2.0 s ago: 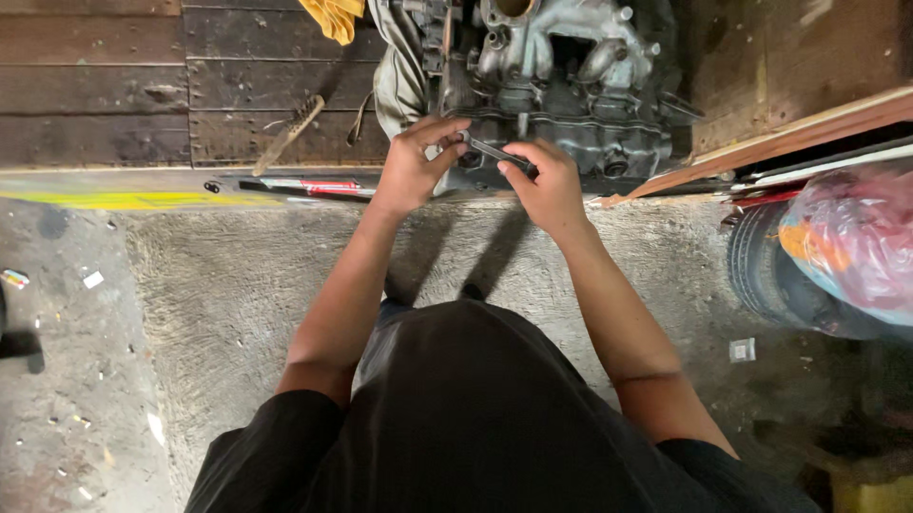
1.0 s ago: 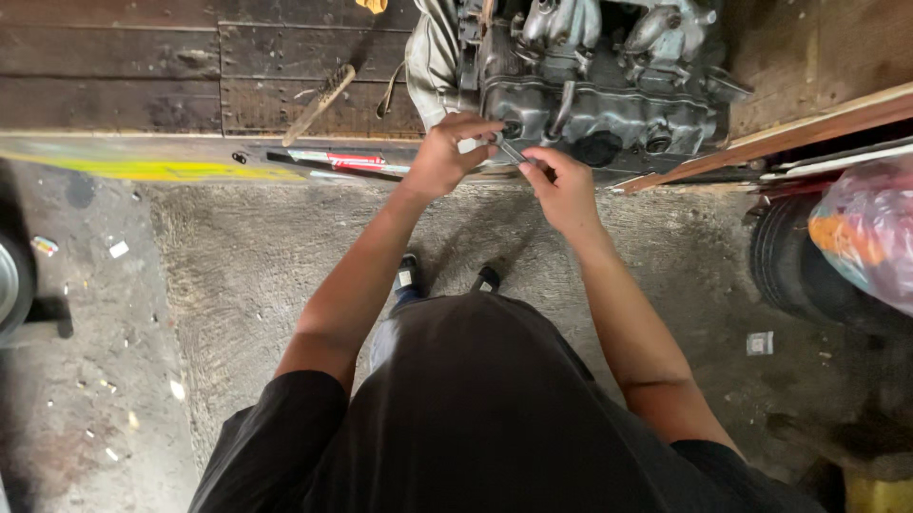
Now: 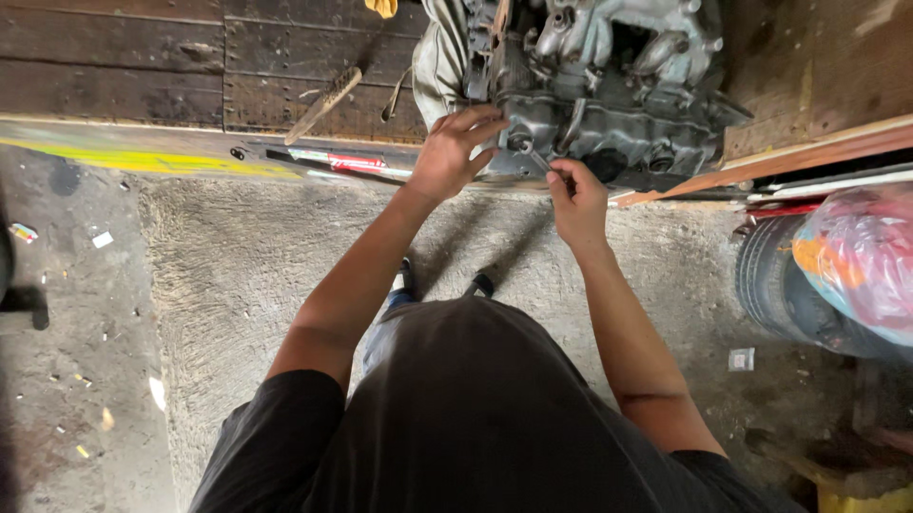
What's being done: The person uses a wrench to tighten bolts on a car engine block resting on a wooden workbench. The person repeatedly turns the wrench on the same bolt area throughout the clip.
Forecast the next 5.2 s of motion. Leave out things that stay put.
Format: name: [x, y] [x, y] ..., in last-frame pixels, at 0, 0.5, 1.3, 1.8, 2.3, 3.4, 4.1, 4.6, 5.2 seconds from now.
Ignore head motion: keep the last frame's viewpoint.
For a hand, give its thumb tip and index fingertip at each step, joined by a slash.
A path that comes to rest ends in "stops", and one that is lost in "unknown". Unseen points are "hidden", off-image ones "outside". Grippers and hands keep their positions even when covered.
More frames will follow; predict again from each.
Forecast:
right hand: [549, 174]/[552, 165] [551, 173]/[554, 162] [559, 168]/[553, 154] [563, 156]/[554, 147] [549, 171]/[549, 160] [542, 179]/[544, 168] [532, 180]/[533, 171] stops

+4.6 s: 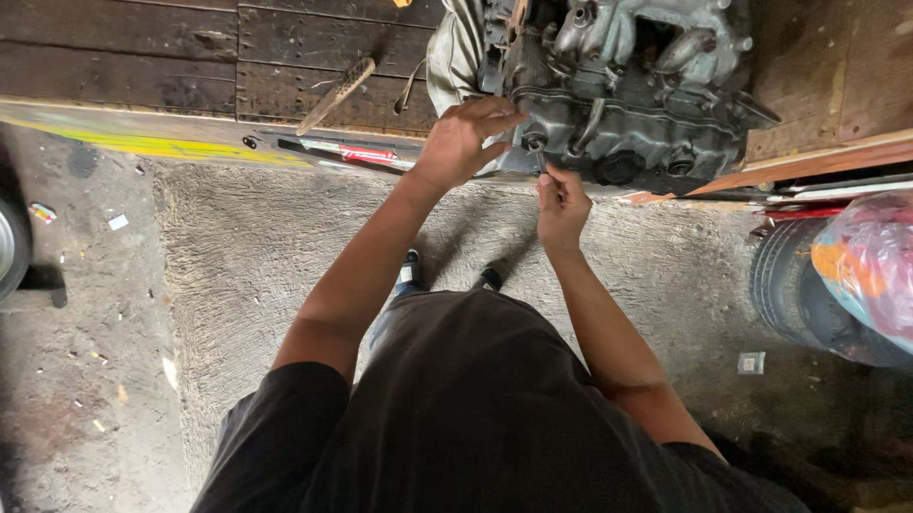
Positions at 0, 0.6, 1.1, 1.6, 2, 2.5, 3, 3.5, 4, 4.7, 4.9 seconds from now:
metal wrench: [544, 168] [544, 169] [553, 167] [561, 153] [553, 135] [561, 160] [547, 164] [545, 165] [528, 170] [545, 162] [552, 159]
right hand: [544, 177]/[544, 170] [545, 179]/[547, 169] [556, 176]/[555, 165] [582, 166]/[566, 156] [582, 146]/[563, 141] [575, 172]/[573, 160] [554, 175]/[554, 165] [548, 179]/[549, 168] [526, 181]/[529, 170] [549, 172]/[548, 163] [566, 169]/[558, 158]

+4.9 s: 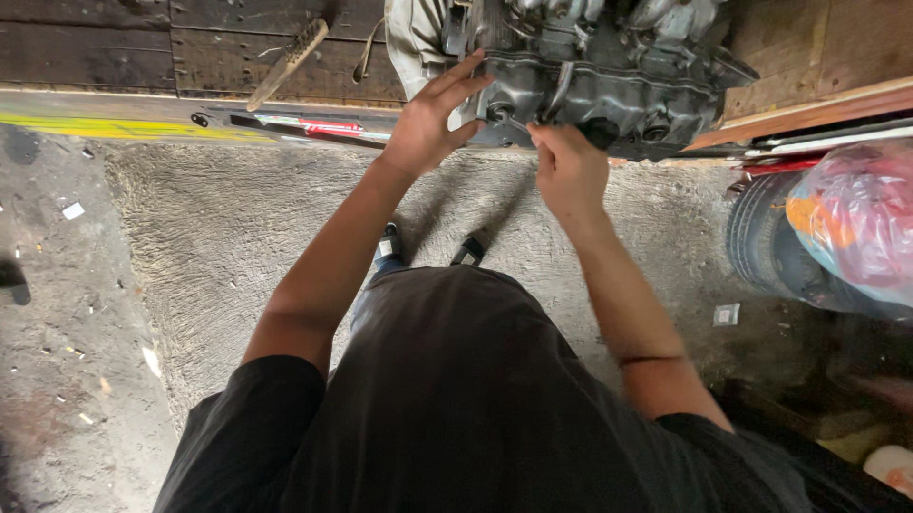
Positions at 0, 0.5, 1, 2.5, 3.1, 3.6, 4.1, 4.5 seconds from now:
metal wrench: [526, 128] [531, 113] [534, 127] [522, 141] [529, 115] [533, 85] [519, 153] [523, 148]
right hand: [541, 138]/[533, 127] [547, 117]/[535, 113] [546, 138]/[542, 127] [526, 153]/[528, 141] [555, 132]/[534, 118] [569, 83]/[541, 84] [521, 162]/[526, 148] [523, 157]/[527, 145]

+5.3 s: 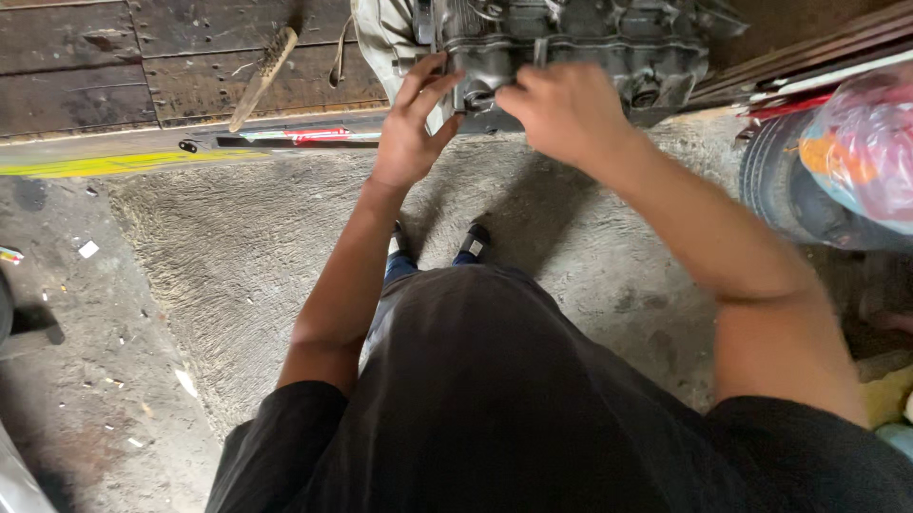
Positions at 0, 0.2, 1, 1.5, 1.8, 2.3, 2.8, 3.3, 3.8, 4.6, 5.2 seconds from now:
metal wrench: [499, 97] [481, 87] [510, 127] [511, 126] [504, 125] [506, 118] [490, 78] [528, 99] [503, 127] stops
right hand: [525, 106]/[514, 101] [511, 94]/[507, 89] [513, 132]/[515, 120] [516, 132]/[517, 119] [511, 133]/[511, 122] [518, 125]/[511, 114] [523, 84]/[506, 83] [536, 102]/[530, 90] [509, 136]/[511, 123] [515, 136]/[516, 123] [508, 134]/[508, 121]

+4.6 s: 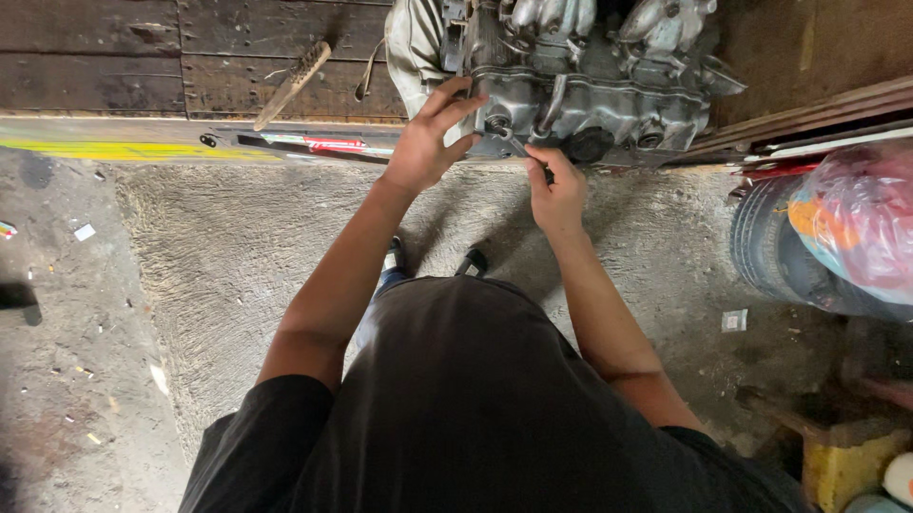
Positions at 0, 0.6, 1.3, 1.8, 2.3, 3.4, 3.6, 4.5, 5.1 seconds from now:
metal wrench: [525, 152] [520, 150] [521, 136] [493, 99] [531, 134] [518, 136] [518, 119] [523, 142] [532, 157]
right hand: [529, 162]/[531, 150] [522, 159]/[524, 148] [535, 145]/[526, 136] [516, 118]/[518, 114] [536, 140]/[534, 125] [532, 144]/[524, 135] [541, 127]/[523, 121] [539, 152]/[529, 136] [530, 163]/[533, 152]

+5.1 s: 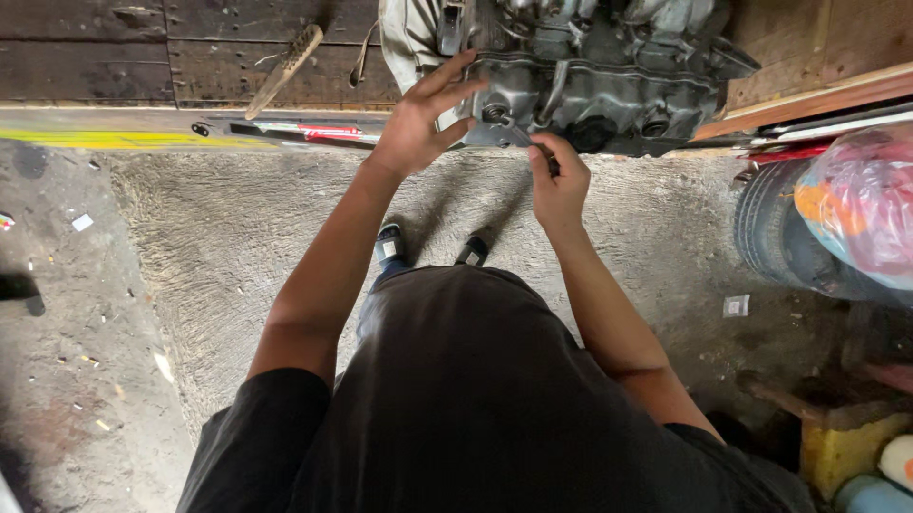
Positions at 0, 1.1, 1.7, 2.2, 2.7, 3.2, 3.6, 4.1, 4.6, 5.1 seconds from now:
metal wrench: [532, 141] [499, 99] [556, 143] [534, 128] [530, 122] [529, 127] [525, 126] [512, 83] [549, 114] [529, 135]
left hand: [474, 124]/[489, 83] [474, 126]/[484, 73] [492, 133]/[500, 85] [477, 127]/[487, 79] stops
right hand: [530, 148]/[533, 136] [521, 123]/[525, 117] [559, 147]/[558, 135] [543, 137]/[542, 125] [543, 127]/[537, 119] [542, 129]/[535, 122] [534, 131]/[530, 123] [534, 106]/[528, 105] [558, 124]/[554, 105] [542, 146]/[537, 135]

